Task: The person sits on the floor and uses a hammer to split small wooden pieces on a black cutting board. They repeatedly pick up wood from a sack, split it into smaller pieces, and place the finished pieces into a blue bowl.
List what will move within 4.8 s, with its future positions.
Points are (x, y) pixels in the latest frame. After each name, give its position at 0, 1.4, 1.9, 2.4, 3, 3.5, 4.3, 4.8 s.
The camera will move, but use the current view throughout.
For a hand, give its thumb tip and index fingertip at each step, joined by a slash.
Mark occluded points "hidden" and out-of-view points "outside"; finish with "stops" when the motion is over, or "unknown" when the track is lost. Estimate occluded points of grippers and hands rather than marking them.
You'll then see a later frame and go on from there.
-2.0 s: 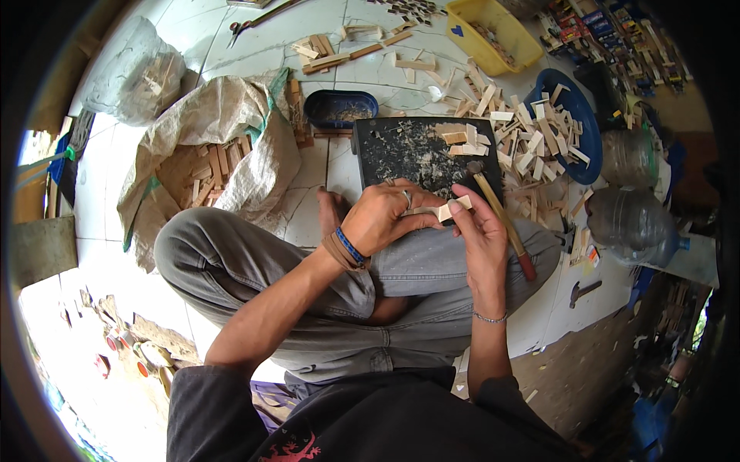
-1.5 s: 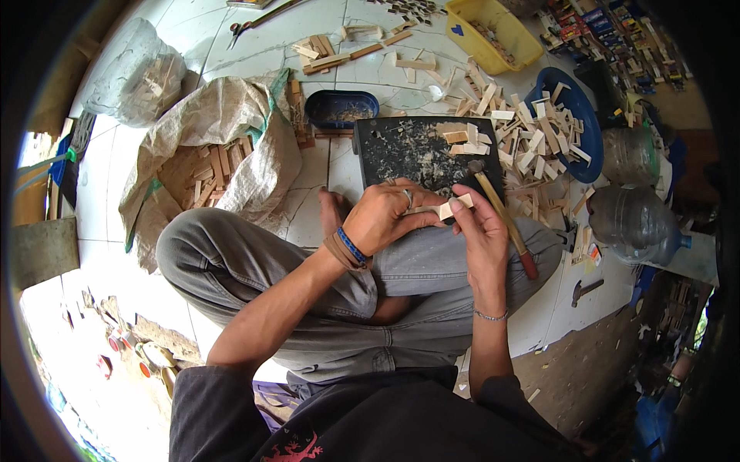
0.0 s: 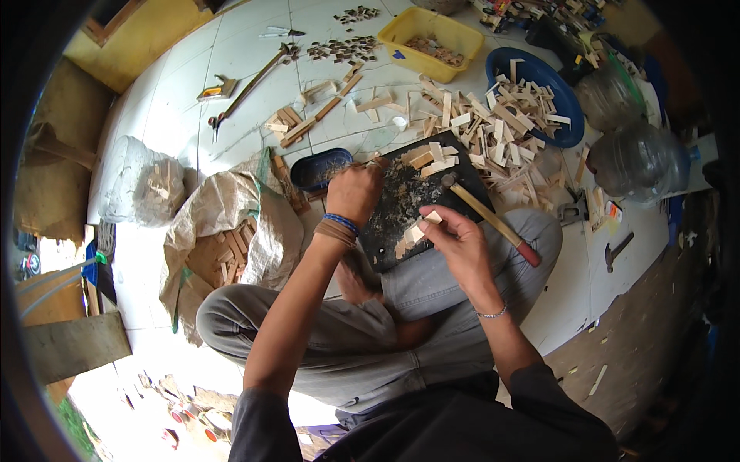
left hand: (379, 180)/(379, 171) (382, 194)/(394, 177) (387, 191)/(401, 171) (391, 195)/(398, 186) (396, 219)/(402, 205) (410, 228)/(415, 219) stops

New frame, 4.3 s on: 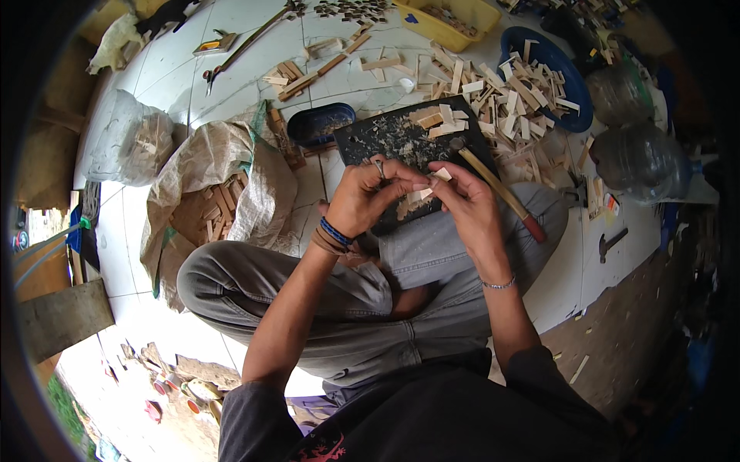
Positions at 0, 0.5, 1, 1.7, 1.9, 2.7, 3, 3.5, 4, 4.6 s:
hammer with red-tipped wooden handle: (498, 187) (498, 187) (498, 187) (491, 181) (517, 174) (497, 203) (493, 203) (479, 212) (488, 202) (486, 206)
left hand: (411, 187)/(422, 179) (410, 187)/(421, 179) (409, 192)/(424, 182) (414, 189)/(407, 163) (416, 190)/(406, 166) (422, 191)/(411, 168) (421, 193)/(410, 165) (419, 190)/(410, 170) stops
right hand: (432, 182)/(428, 167) (431, 180)/(427, 166) (431, 180)/(426, 164) (491, 198)/(503, 176) (520, 199)/(526, 178) (507, 243)/(512, 202) (506, 242)/(507, 202) (498, 252)/(490, 213) (505, 239)/(505, 197) (508, 240)/(502, 200)

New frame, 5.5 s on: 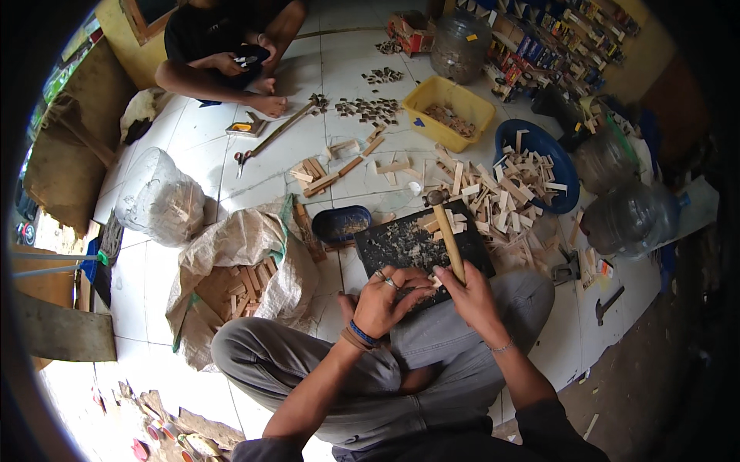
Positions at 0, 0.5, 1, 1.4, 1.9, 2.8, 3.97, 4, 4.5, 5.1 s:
hammer with red-tipped wooden handle: (450, 243) (453, 241) (456, 240) (458, 238) (449, 238) (430, 245) (427, 241) (427, 241) (425, 242) (420, 240)
right hand: (438, 269)/(448, 279) (440, 268)/(449, 278) (443, 266)/(452, 275) (444, 267)/(454, 277) (437, 269)/(449, 273) (431, 269)/(430, 275) stops

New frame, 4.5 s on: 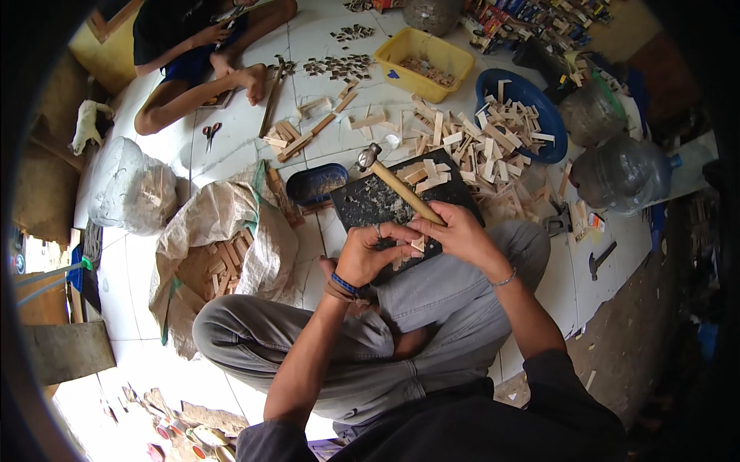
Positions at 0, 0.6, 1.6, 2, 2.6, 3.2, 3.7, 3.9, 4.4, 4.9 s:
hammer with red-tipped wooden handle: (407, 195) (402, 193) (398, 195) (406, 190) (467, 262) (465, 260) (473, 252) (471, 255) (492, 246) (475, 253)
left hand: (412, 251)/(414, 237) (410, 250)/(412, 238) (413, 252)/(415, 242) (411, 252)/(411, 245) (414, 250)/(415, 243) (420, 248)/(419, 241) (419, 249)/(418, 243) (417, 250)/(420, 241) (421, 251)/(408, 189) (423, 248)/(413, 189)
right hand: (413, 223)/(418, 225) (412, 223)/(416, 224) (406, 221)/(415, 222) (412, 217)/(423, 213) (485, 289)/(479, 254) (485, 289)/(471, 258) (487, 284)/(482, 251) (486, 283)/(478, 251) (497, 278)/(495, 244) (492, 284)/(484, 252)

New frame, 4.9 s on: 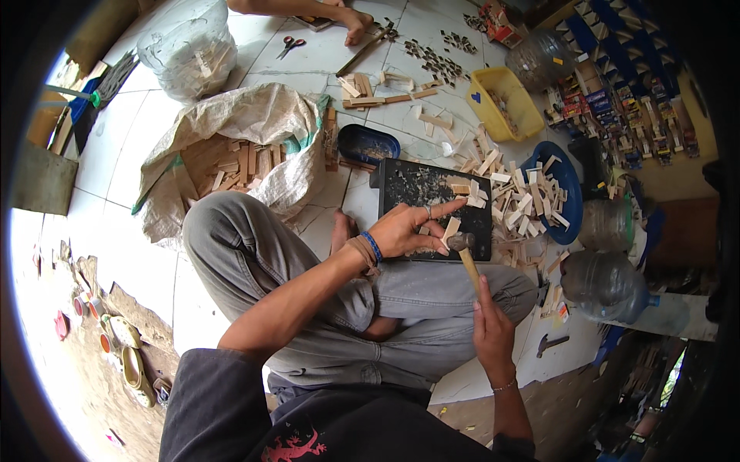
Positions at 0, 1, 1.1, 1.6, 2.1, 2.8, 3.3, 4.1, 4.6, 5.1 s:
hammer with red-tipped wooden handle: (474, 277) (483, 278) (514, 285) (484, 279) (460, 244) (465, 231) stops
wooden strip with small end blocks: (450, 233) (451, 234) (450, 235) (449, 234) (431, 220) (417, 217) (459, 283) (390, 239) (419, 261) (413, 259)
left hand: (444, 249)/(463, 197) (445, 248)/(463, 194) (446, 248)/(463, 193) (441, 246)/(459, 191) (432, 208)/(429, 168) (413, 179)/(419, 122) (426, 238)/(431, 199) (371, 222)/(367, 191) (401, 242)/(405, 222) (387, 248)/(395, 234)
right hand: (477, 309)/(486, 279) (481, 308)/(495, 282) (492, 306)/(512, 282) (483, 303)/(498, 276) (466, 261)/(472, 243) (447, 310)/(482, 271) (475, 345)/(490, 332) (404, 277)/(421, 244) (431, 281)/(434, 269) (433, 271)/(426, 265)

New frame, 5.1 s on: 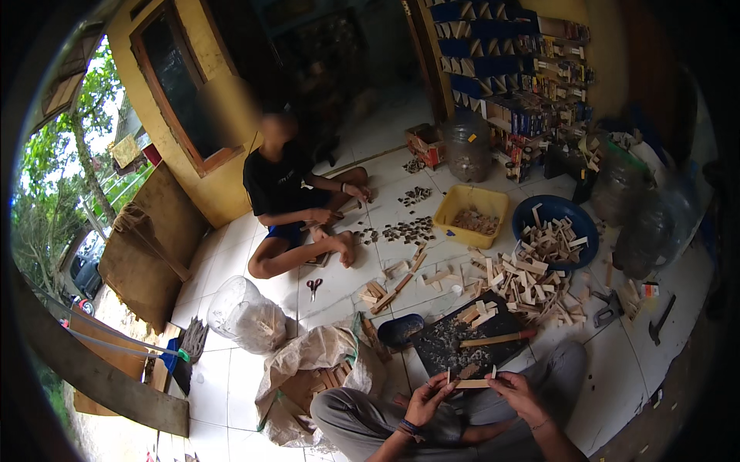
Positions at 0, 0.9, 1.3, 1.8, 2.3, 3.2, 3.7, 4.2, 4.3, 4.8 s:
wooden strip with small end blocks: (472, 382) (455, 390) (452, 391) (523, 258) hidden hidden hidden hidden hidden hidden
left hand: (448, 387)/(451, 374) (434, 396)/(432, 382) (434, 398)/(429, 384) (377, 383)/(366, 362) (345, 425)/(338, 415) (328, 404)/(319, 398) (319, 397)/(316, 393) (330, 388)/(327, 378) (329, 391)/(327, 380) (311, 397)/(306, 390)
right hand: (489, 381)/(485, 380) (474, 383)/(468, 385) (469, 389)/(466, 384) (540, 263)/(544, 256) (564, 333)/(566, 327) (526, 333)/(528, 319) stops

